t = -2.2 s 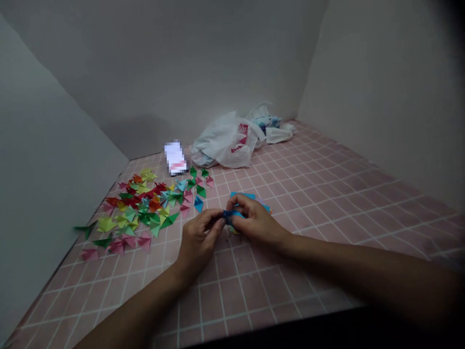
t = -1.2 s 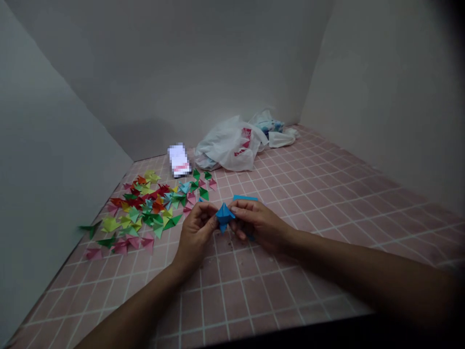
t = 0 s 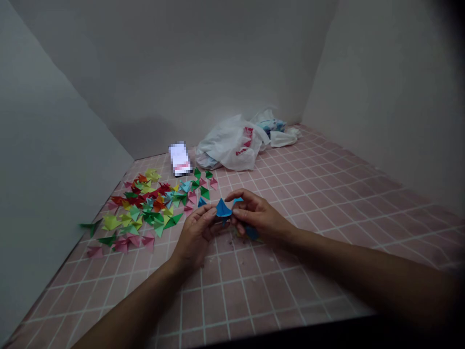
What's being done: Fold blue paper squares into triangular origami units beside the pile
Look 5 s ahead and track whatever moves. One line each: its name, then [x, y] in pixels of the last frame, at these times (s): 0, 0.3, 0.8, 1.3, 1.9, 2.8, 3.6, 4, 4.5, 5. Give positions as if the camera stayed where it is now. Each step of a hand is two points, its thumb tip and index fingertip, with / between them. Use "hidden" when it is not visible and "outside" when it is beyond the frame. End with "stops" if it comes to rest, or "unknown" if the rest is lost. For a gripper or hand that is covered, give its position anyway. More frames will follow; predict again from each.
folded blue origami paper: [223, 210] [221, 213] [223, 219] [232, 210] [228, 222] [230, 223] [230, 227] [229, 228] [230, 229] [230, 233]
left hand: [219, 209]/[222, 209] [219, 211]/[222, 210] [222, 215]/[227, 210] [228, 222]/[229, 210] [226, 214]/[228, 212] [234, 221]/[227, 219] [228, 219]/[224, 224] stops
right hand: [230, 212]/[225, 203] [230, 219]/[223, 222] [230, 220]/[222, 221] [231, 216]/[226, 201] [229, 215]/[235, 217] [232, 216]/[235, 220] [230, 217]/[234, 222] stops

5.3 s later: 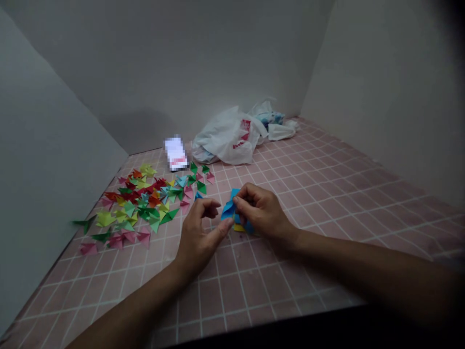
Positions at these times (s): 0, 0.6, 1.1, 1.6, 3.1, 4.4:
folded blue origami paper: [229, 209] [222, 208] [222, 209] [218, 211] [225, 218] [226, 221]
left hand: [229, 217]/[221, 208] [218, 210]/[215, 208] [212, 205]/[214, 205] [212, 205]/[211, 206] [222, 209]/[221, 216] [223, 211]/[221, 214]
right hand: [232, 200]/[238, 207] [228, 206]/[238, 209] [226, 207]/[236, 211] [221, 212]/[233, 217] [225, 213]/[228, 215] [225, 215]/[229, 219]

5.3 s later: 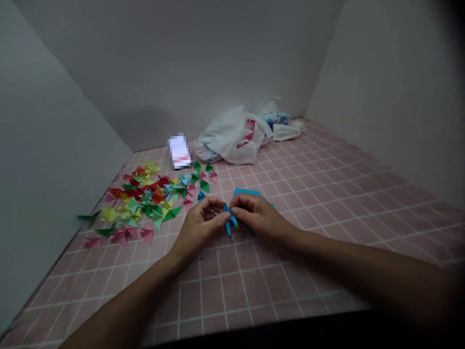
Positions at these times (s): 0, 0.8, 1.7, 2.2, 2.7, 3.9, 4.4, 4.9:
left hand: [231, 214]/[224, 209] [231, 223]/[224, 206] [226, 219]/[225, 211] [232, 219]/[230, 210] [230, 213]/[230, 215] [231, 215]/[227, 220] [227, 211]/[225, 216] [227, 209]/[225, 215]

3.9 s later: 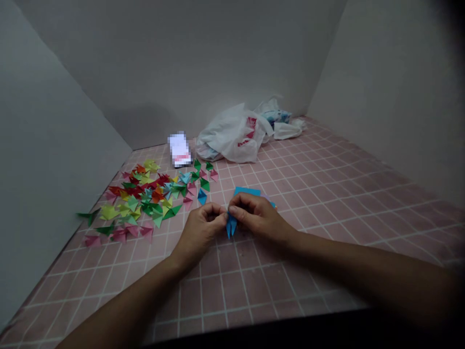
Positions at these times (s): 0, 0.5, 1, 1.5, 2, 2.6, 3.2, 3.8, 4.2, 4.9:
folded blue origami paper: [231, 224] [229, 218] [228, 218] [229, 220] [229, 222] [229, 221] [226, 217] [227, 219] [228, 213] [227, 206]
left hand: [231, 213]/[228, 218] [228, 210]/[225, 215] [228, 208]/[226, 214] [229, 209]/[226, 216] [229, 211]/[227, 216] [231, 213]/[227, 216] [226, 209]/[221, 210] [227, 208]/[224, 211] [229, 210]/[221, 200] [226, 211]/[225, 209]
right hand: [229, 209]/[233, 216] [229, 206]/[233, 215] [229, 206]/[235, 215] [228, 209]/[232, 216] [230, 210]/[234, 218] [230, 204]/[236, 214] [224, 214]/[230, 212] [226, 219]/[232, 212] [227, 213]/[234, 207] [230, 212]/[232, 209]

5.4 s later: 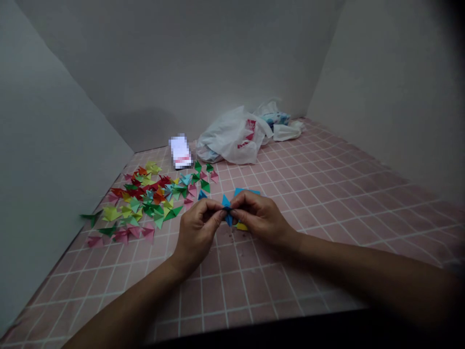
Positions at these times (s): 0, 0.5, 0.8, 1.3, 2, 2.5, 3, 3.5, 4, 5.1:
folded blue origami paper: [227, 209] [228, 215] [229, 215] [230, 216] [222, 204] [224, 209] [225, 219] [224, 217] [221, 219] [210, 203]
left hand: [225, 211]/[224, 212] [229, 211]/[218, 206] [229, 212]/[218, 201] [236, 217]/[229, 226] [222, 205]/[220, 208] [226, 207]/[225, 213] [226, 208]/[223, 216] [226, 208]/[221, 217] [222, 205]/[216, 218] [217, 198]/[209, 209]
right hand: [230, 212]/[232, 213] [229, 211]/[235, 208] [229, 210]/[234, 206] [228, 207]/[235, 213] [226, 213]/[236, 216] [224, 214]/[236, 223] [222, 219]/[233, 229] [221, 227]/[232, 234] [219, 229]/[233, 236] [225, 236]/[229, 248]

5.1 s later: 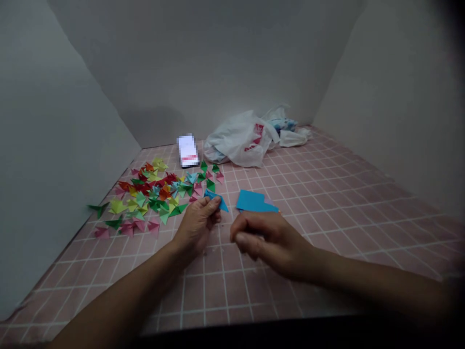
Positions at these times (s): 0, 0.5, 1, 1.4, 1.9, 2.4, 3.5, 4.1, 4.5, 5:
folded blue origami paper: [218, 202] [214, 198] [225, 203] [232, 205] [241, 208] [241, 205] [233, 200] [238, 203] [240, 203] [236, 210]
left hand: [226, 197]/[216, 207] [223, 194]/[211, 200] [230, 201]/[220, 211] [241, 222]/[236, 226] [244, 216]/[234, 226] [236, 209]/[229, 221] [233, 202]/[227, 214] [237, 206]/[234, 217] [238, 213]/[233, 210] [236, 214]/[233, 213]

